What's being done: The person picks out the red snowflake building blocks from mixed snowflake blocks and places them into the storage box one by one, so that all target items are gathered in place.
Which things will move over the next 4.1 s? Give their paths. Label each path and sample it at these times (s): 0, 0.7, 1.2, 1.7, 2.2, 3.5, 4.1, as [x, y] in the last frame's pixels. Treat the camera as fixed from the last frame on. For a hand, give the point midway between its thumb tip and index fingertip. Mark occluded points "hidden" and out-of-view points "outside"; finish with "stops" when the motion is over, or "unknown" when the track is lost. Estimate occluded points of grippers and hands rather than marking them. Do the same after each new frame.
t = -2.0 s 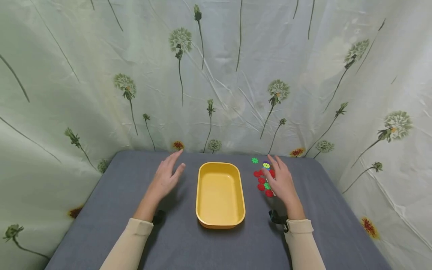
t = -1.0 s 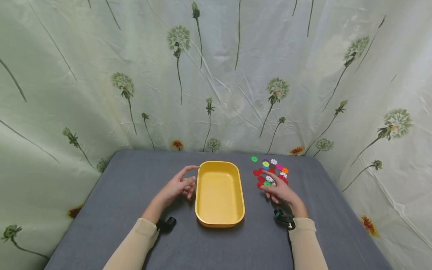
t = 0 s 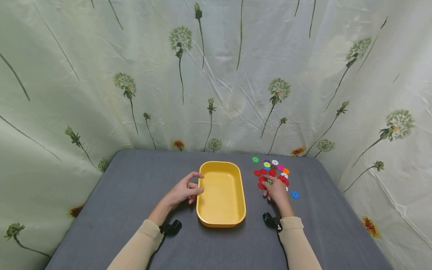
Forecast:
red snowflake block: [262, 179] [263, 182] [257, 170] [230, 161] [213, 167] [211, 178] [209, 178]
right hand: [262, 180] [264, 180] [257, 168] [231, 158] [212, 166] [210, 177] [209, 177]

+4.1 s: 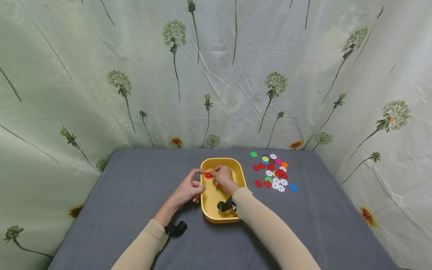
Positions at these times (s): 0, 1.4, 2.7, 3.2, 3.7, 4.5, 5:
red snowflake block: [256, 168] [256, 168] [257, 169] [256, 167] [247, 156] [217, 161] [215, 172]
right hand: [208, 174] [249, 151] [255, 169] [256, 165] [247, 154] [216, 158] [213, 169]

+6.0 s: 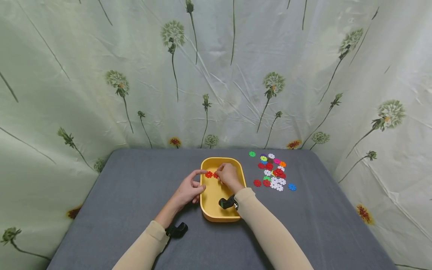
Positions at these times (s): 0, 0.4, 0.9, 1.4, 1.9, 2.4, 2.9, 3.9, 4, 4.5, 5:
red snowflake block: [257, 183] [257, 183] [257, 183] [257, 183] [257, 183] [257, 183] [258, 182] [245, 162] [239, 160] [222, 158] [213, 164]
right hand: [214, 173] [213, 172] [211, 164] [232, 155] [256, 170] [255, 183] [257, 184] [245, 162] [240, 160] [222, 156] [211, 163]

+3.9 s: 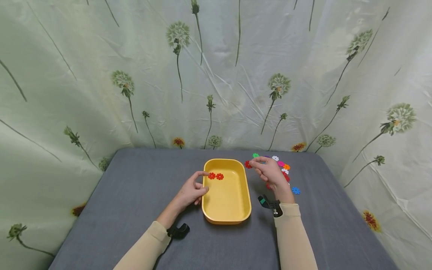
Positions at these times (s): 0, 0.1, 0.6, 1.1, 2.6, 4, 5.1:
red snowflake block: [248, 164] [243, 162] [225, 159] [216, 165] [211, 183] stops
right hand: [248, 164] [243, 162] [225, 158] [215, 164] [210, 182] [226, 161] [269, 174]

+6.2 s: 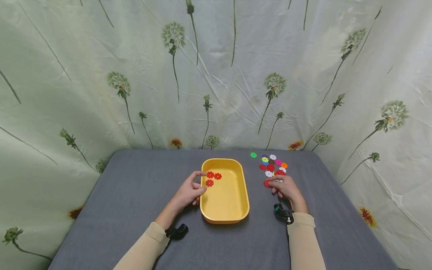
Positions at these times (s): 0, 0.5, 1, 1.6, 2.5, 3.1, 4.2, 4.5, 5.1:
red snowflake block: [267, 184] [261, 175] [241, 161] [217, 164] [217, 183] stops
right hand: [267, 183] [261, 175] [241, 159] [216, 163] [214, 181] [216, 181] [223, 162] [241, 160] [275, 165]

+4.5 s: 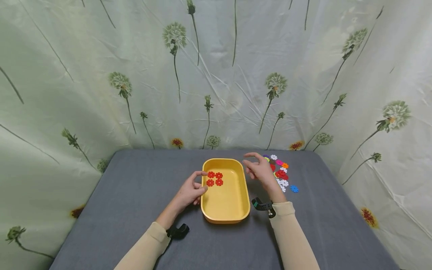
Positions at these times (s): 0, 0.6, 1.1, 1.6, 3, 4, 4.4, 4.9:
red snowflake block: [280, 174] [280, 174] [280, 174] [279, 174] [251, 156] [218, 162] [212, 175] [210, 184]
right hand: [242, 160] [276, 165] [281, 172] [281, 174] [249, 157] [215, 164] [209, 176] [205, 189]

